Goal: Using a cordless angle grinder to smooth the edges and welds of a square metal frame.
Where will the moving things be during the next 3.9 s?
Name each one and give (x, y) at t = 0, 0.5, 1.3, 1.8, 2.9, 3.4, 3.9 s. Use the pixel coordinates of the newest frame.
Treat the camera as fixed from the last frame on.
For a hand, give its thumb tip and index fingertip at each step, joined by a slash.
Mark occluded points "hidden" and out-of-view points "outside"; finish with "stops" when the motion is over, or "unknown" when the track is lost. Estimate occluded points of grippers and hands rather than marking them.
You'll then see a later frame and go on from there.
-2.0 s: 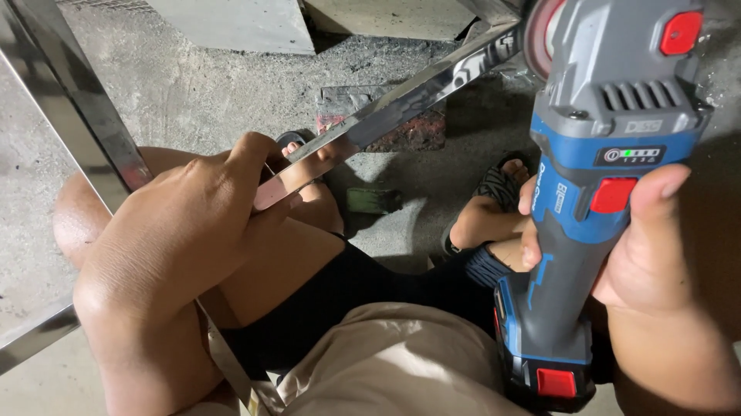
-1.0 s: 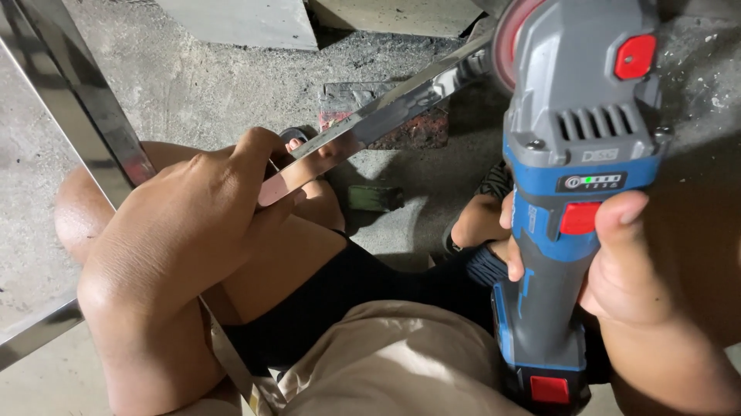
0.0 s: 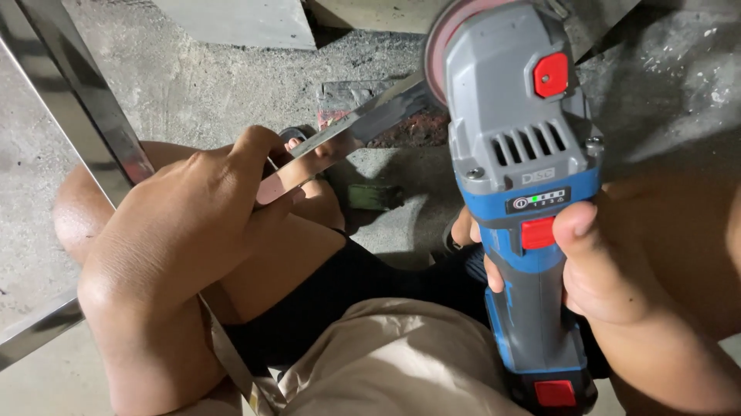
blue and grey cordless angle grinder: (527, 208) (624, 180) (612, 183) (558, 202) (517, 215) (510, 205) (538, 209)
left hand: (269, 196)/(243, 159) (266, 197)/(253, 151) (273, 193)/(254, 148) (267, 199)/(255, 146) (267, 191)/(255, 142) (281, 176)/(251, 138) (285, 170)/(257, 123)
right hand: (582, 219)/(485, 166) (740, 169)/(581, 129) (708, 173)/(576, 135) (619, 205)/(513, 189) (574, 225)/(481, 163) (548, 206)/(465, 197) (612, 200)/(500, 170)

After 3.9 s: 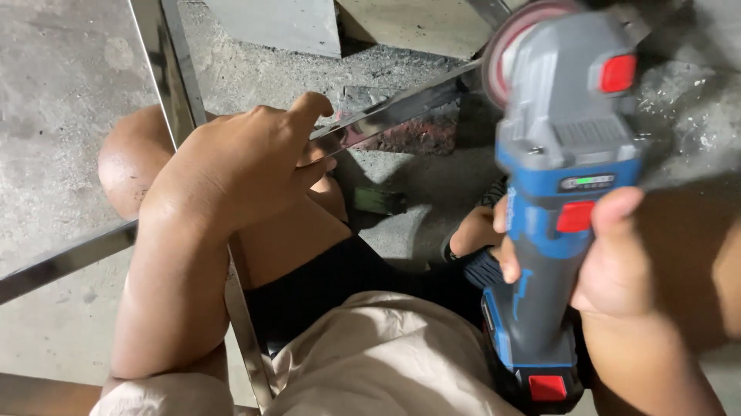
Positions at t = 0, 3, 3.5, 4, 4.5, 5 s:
blue and grey cordless angle grinder: (559, 202) (596, 92) (603, 96) (599, 85) (600, 112) (593, 154)
shiny square-tube metal frame: (324, 142) (317, 137) (313, 144) (301, 133) (301, 111) (318, 110)
right hand: (631, 195)/(526, 167) (605, 71)/(585, 50) (616, 70)/(592, 45) (612, 66)/(587, 35) (587, 126)/(562, 81) (572, 206)/(542, 134)

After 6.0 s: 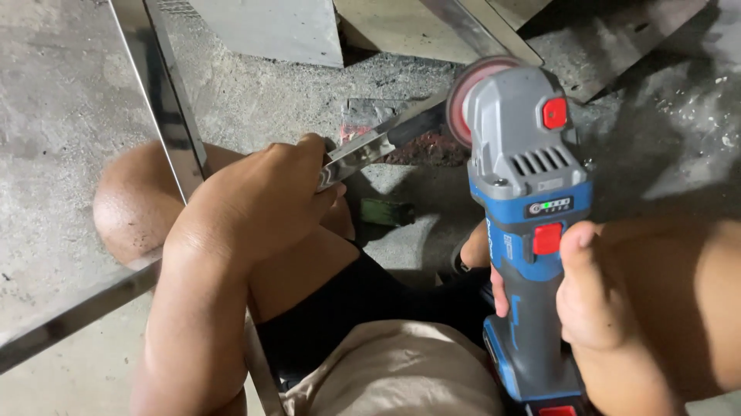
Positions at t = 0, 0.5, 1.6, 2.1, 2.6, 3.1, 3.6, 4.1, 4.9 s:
blue and grey cordless angle grinder: (529, 225) (499, 235) (507, 228) (480, 240) (488, 235) (508, 224) (495, 226) (480, 236) (485, 231)
right hand: (587, 230)/(487, 212) (536, 243)/(478, 236) (545, 231)/(481, 208) (524, 246)/(466, 236) (528, 242)/(472, 222) (548, 226)/(480, 212) (550, 220)/(474, 223) (530, 234)/(467, 223) (534, 231)/(472, 228)

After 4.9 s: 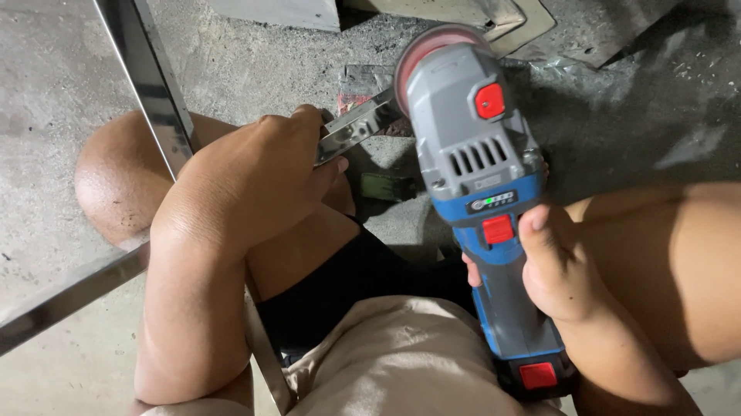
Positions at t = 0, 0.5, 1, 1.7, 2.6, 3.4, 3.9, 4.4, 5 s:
blue and grey cordless angle grinder: (486, 214) (481, 218) (503, 205) (574, 211) (519, 200) (525, 193) (518, 196) (500, 203) (502, 202)
right hand: (537, 212)/(474, 211) (532, 218)/(468, 210) (546, 206)/(479, 202) (645, 219)/(520, 169) (573, 196)/(487, 182) (583, 189)/(491, 177) (574, 191)/(487, 183) (553, 206)/(481, 180) (550, 205)/(482, 179)

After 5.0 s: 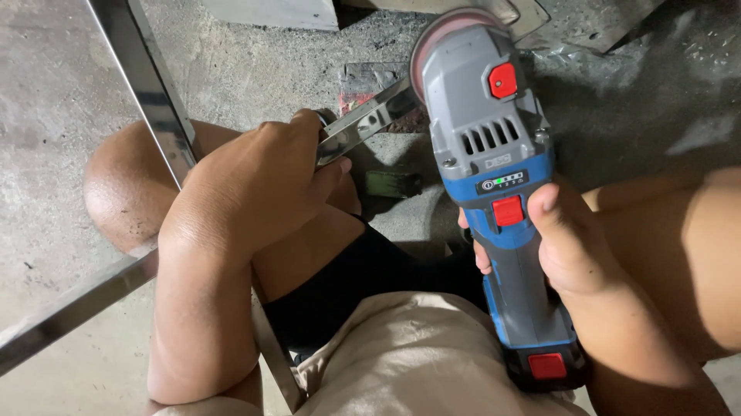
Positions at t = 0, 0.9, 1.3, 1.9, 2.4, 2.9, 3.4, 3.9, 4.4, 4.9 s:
blue and grey cordless angle grinder: (498, 196) (512, 191) (490, 208) (518, 194) (493, 201) (494, 198) (510, 188) (493, 201) (485, 210) (502, 199)
right hand: (546, 198)/(478, 174) (551, 192)/(484, 174) (533, 222)/(485, 162) (564, 195)/(493, 161) (537, 200)/(471, 173) (537, 200)/(475, 169) (549, 189)/(485, 175) (539, 204)/(474, 173) (529, 215)/(471, 178) (553, 202)/(480, 177)

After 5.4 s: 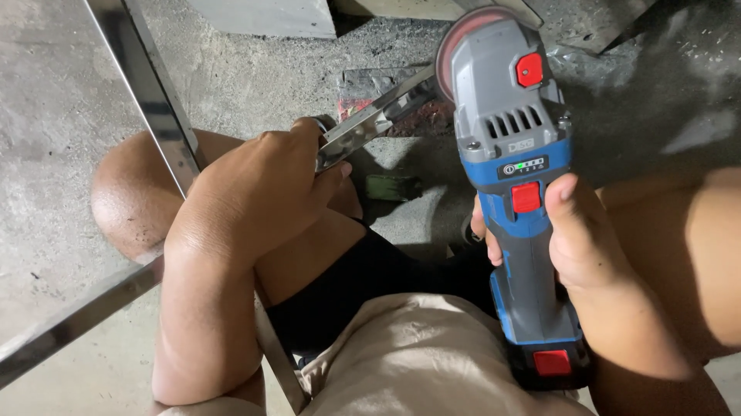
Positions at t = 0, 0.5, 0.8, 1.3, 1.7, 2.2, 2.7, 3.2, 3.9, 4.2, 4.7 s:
blue and grey cordless angle grinder: (516, 190) (513, 192) (510, 196) (543, 190) (515, 198) (520, 190) (521, 188) (515, 191) (519, 190) (507, 198) (519, 192)
right hand: (566, 185)/(487, 183) (562, 187)/(486, 181) (556, 196)/(487, 171) (605, 184)/(503, 194) (565, 194)/(491, 179) (570, 186)/(492, 176) (570, 184)/(494, 177) (563, 186)/(493, 177) (563, 187)/(494, 179) (552, 199)/(487, 173) (563, 191)/(493, 169)

